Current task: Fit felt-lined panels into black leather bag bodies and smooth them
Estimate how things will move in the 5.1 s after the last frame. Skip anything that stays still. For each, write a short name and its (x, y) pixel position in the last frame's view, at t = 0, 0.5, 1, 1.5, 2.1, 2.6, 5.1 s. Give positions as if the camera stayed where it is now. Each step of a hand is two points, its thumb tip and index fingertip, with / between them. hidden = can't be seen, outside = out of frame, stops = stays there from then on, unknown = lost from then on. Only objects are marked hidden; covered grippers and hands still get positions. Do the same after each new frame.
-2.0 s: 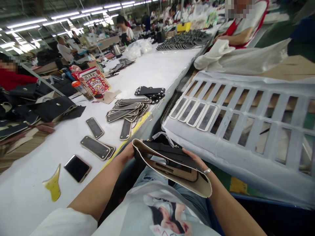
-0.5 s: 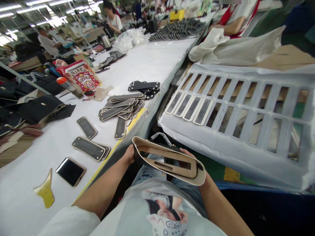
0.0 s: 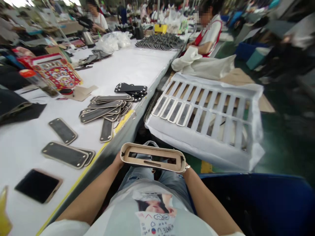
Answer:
felt-lined panel with black lining: (184, 114) (184, 114) (184, 114) (184, 114) (184, 114) (184, 114) (202, 111)

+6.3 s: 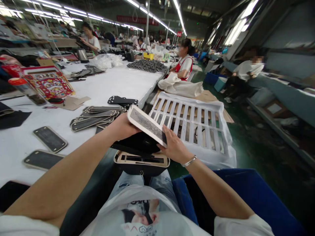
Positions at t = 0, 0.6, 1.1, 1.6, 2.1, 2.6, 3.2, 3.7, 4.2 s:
felt-lined panel with black lining: (147, 128) (139, 136) (139, 135) (144, 149) (133, 154) (132, 154) (134, 155) (134, 154) (132, 155)
left hand: (146, 129)/(146, 121) (117, 147)/(116, 147) (116, 145)/(118, 146) (122, 152)/(123, 149) (116, 157)/(117, 153) (118, 156)/(117, 148) (121, 154)/(123, 150) (121, 154)/(123, 150) (121, 166)/(120, 168)
right hand: (159, 146)/(163, 125) (154, 149)/(153, 134) (152, 150)/(153, 134) (162, 158)/(160, 140) (152, 162)/(144, 148) (155, 161)/(145, 151) (154, 167)/(145, 153) (152, 167)/(144, 153) (150, 168)/(144, 153)

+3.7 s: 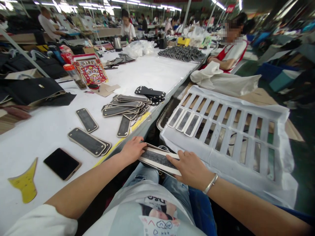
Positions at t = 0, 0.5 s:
left hand: (142, 150)/(145, 147) (142, 165)/(140, 166)

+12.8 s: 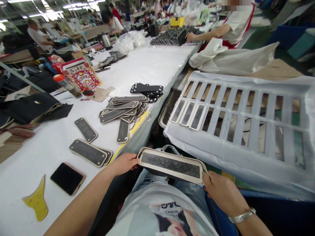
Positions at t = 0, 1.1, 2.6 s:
left hand: (140, 160)/(139, 165) (141, 148)/(141, 161) (141, 157)/(137, 164)

